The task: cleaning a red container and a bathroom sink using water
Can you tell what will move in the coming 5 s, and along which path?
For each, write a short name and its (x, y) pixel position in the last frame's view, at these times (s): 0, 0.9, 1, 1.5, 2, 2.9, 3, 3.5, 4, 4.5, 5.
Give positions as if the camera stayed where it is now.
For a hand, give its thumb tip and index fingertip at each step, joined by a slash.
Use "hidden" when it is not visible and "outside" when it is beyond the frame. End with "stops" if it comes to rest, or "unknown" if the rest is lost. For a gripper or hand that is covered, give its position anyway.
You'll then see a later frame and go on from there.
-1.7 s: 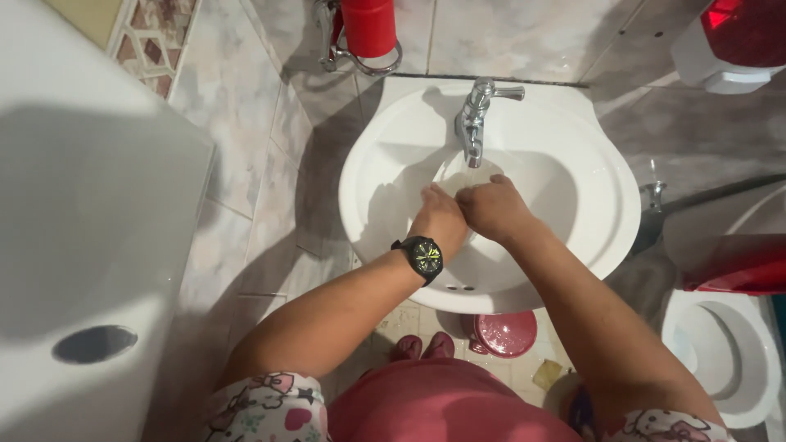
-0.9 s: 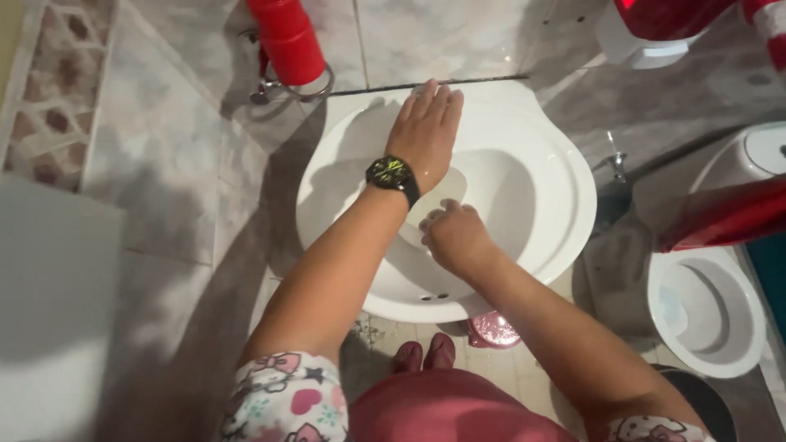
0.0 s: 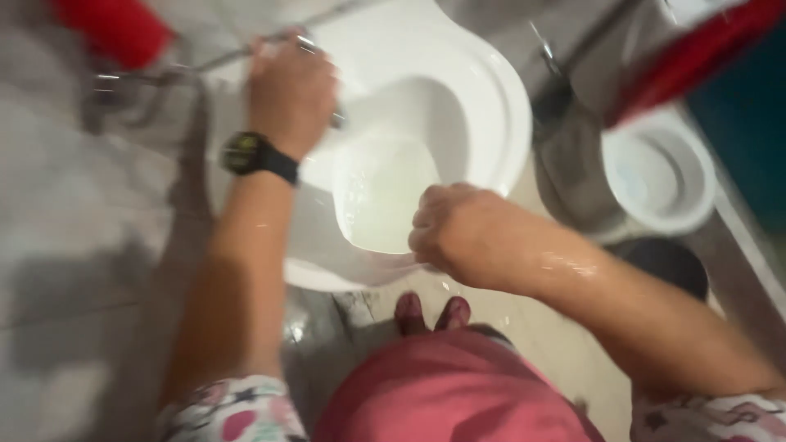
white plastic pitcher: (386, 199) (580, 285) (561, 294) (505, 292) (489, 286) (487, 292) (484, 289) (487, 257) (463, 253) (448, 272) (446, 275)
small red pedal bin with hinged lid: (494, 209) (494, 209) (494, 209) (494, 209) (494, 209) (468, 225) (471, 221) (481, 213) (491, 235) (491, 252) (488, 253)
left hand: (328, 78)/(324, 82) (491, 259)/(490, 253) (476, 270)/(473, 266) (432, 265)/(422, 266) (429, 261)/(430, 262) (455, 278)/(458, 248) (457, 271)/(460, 243) (451, 213)/(450, 200) (416, 223)/(414, 218) (427, 234)/(425, 230) (431, 236)/(431, 230)
right hand: (431, 263)/(437, 257) (579, 319)/(578, 321) (567, 326)/(565, 327) (517, 319)/(513, 318) (506, 310)/(504, 311) (501, 316)/(499, 316) (500, 313)/(498, 314) (500, 281)/(498, 278) (477, 271)/(474, 269) (459, 289)/(461, 290) (457, 296)/(458, 297)

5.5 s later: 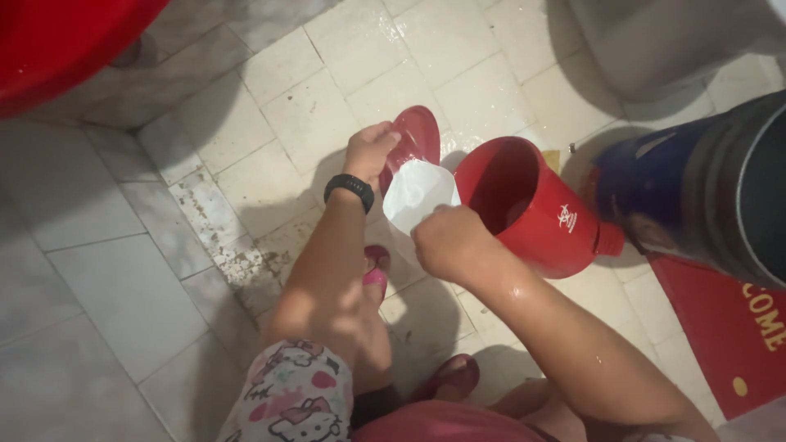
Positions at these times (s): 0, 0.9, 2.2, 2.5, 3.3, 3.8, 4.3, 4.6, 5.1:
white plastic pitcher: (420, 201) (450, 217) (533, 259) (562, 205) (538, 259) (455, 251) (441, 245) (465, 221) (419, 234)
small red pedal bin with hinged lid: (522, 204) (517, 152) (495, 165) (497, 169) (490, 162) (485, 160) (497, 150) (501, 159) (507, 162)
left hand: (397, 137)/(393, 124) (484, 131)/(471, 85) (499, 155)/(493, 103) (501, 162)/(497, 109) (495, 157)/(487, 104) (486, 156)/(482, 103) (484, 162)/(483, 112) (480, 158)/(480, 110) (476, 155)/(479, 109)
right hand: (430, 248)/(435, 250) (457, 232)/(468, 226) (540, 279)/(540, 272) (569, 230)/(567, 213) (550, 285)/(550, 276) (469, 296)/(481, 291) (430, 212)/(429, 201) (467, 269)/(477, 262) (433, 223)/(447, 218)

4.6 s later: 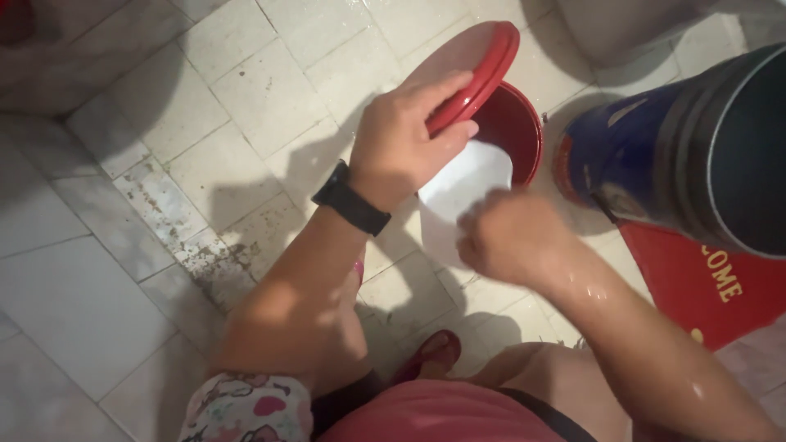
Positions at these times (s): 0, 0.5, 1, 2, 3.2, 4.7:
white plastic pitcher: (461, 196) (413, 216) (428, 254) (514, 270) (496, 256) (623, 310)
small red pedal bin with hinged lid: (494, 125) (581, 143) (570, 144) (550, 117) (461, 152) (472, 226)
left hand: (471, 128)/(467, 72) (466, 125)/(465, 71) (464, 117)/(459, 62) (359, 69)/(352, 7) (279, 94)/(294, 46) (307, 150)/(308, 153)
right hand: (467, 247)/(477, 239) (426, 202)/(441, 195) (439, 284)/(458, 276) (521, 210)/(520, 201) (515, 206)/(515, 214) (624, 279)/(598, 281)

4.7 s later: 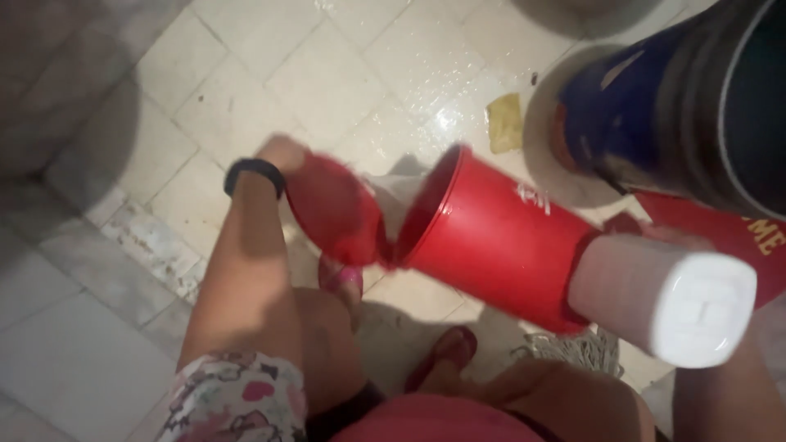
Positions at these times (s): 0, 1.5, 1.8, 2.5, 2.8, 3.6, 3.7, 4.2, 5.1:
white plastic pitcher: (663, 298) (503, 275) (464, 252) (502, 200) (589, 268) hidden hidden hidden hidden
small red pedal bin with hinged lid: (491, 239) (457, 218) (329, 198) hidden hidden hidden hidden hidden hidden
left hand: (301, 161)/(301, 163) (211, 83)/outside (236, 112)/(219, 25) (299, 77)/outside (369, 252)/(246, 102) unknown
right hand: (662, 265)/(632, 268) (514, 222)/(503, 224) (482, 196)/(480, 205) (511, 214)/(526, 217) (609, 322)/(626, 305) unknown

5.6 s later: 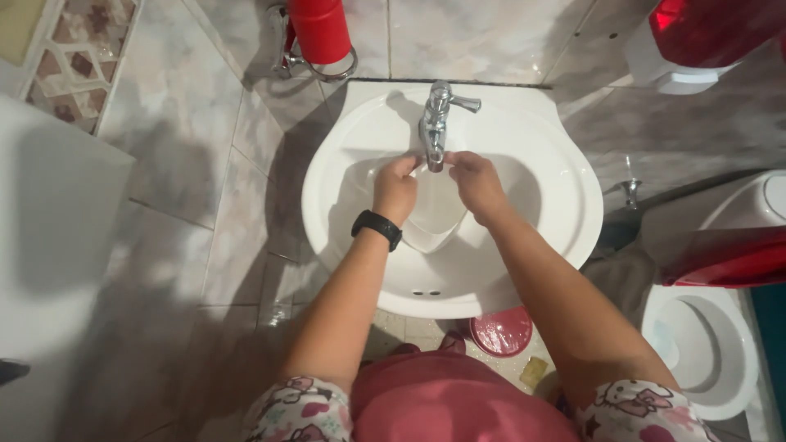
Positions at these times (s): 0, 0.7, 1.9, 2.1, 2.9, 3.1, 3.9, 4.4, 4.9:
white plastic pitcher: (432, 209) (433, 217) (444, 228) (441, 228) (442, 215) (430, 226) (441, 207) (437, 206) (436, 200)
left hand: (408, 176)/(421, 158) (421, 168)/(429, 154) (432, 179)/(439, 173) (427, 179)/(432, 171) (420, 180)/(427, 162) (413, 179)/(425, 161) (424, 170)/(425, 158) (419, 166)/(420, 157) (422, 159)/(426, 149)
right hand: (452, 172)/(446, 160) (440, 201)/(435, 193) (434, 219)/(434, 213) (425, 221)/(430, 208) (409, 194)/(414, 186) (433, 214)/(436, 216) (460, 132)/(470, 102) (468, 138)/(472, 79) (472, 140)/(477, 75)

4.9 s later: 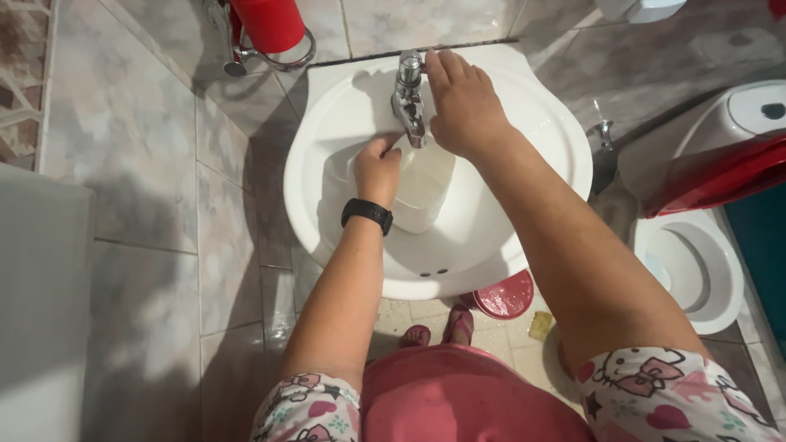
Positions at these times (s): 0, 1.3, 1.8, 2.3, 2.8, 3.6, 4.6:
white plastic pitcher: (421, 187) (530, 204) (573, 331) (516, 373) (519, 365) (550, 268) (581, 306)
small red pedal bin with hinged lid: (504, 295) (504, 295) (504, 295) (504, 295) (478, 263) (547, 287) (585, 237)
chrome faucet handle: (426, 65) (540, 65) hidden hidden hidden hidden hidden
left hand: (397, 148)/(399, 137) (531, 154)/(537, 146) (541, 278)/(536, 272) (494, 305)/(490, 270) (478, 294)/(487, 265) (507, 227)/(506, 224) (556, 205)/(552, 189)
right hand: (443, 117)/(433, 50) (564, 270)/(565, 265) (590, 378)/(586, 367) (517, 398)/(518, 395) (517, 388)/(520, 386) (549, 295)/(548, 298) (584, 301)/(592, 313)

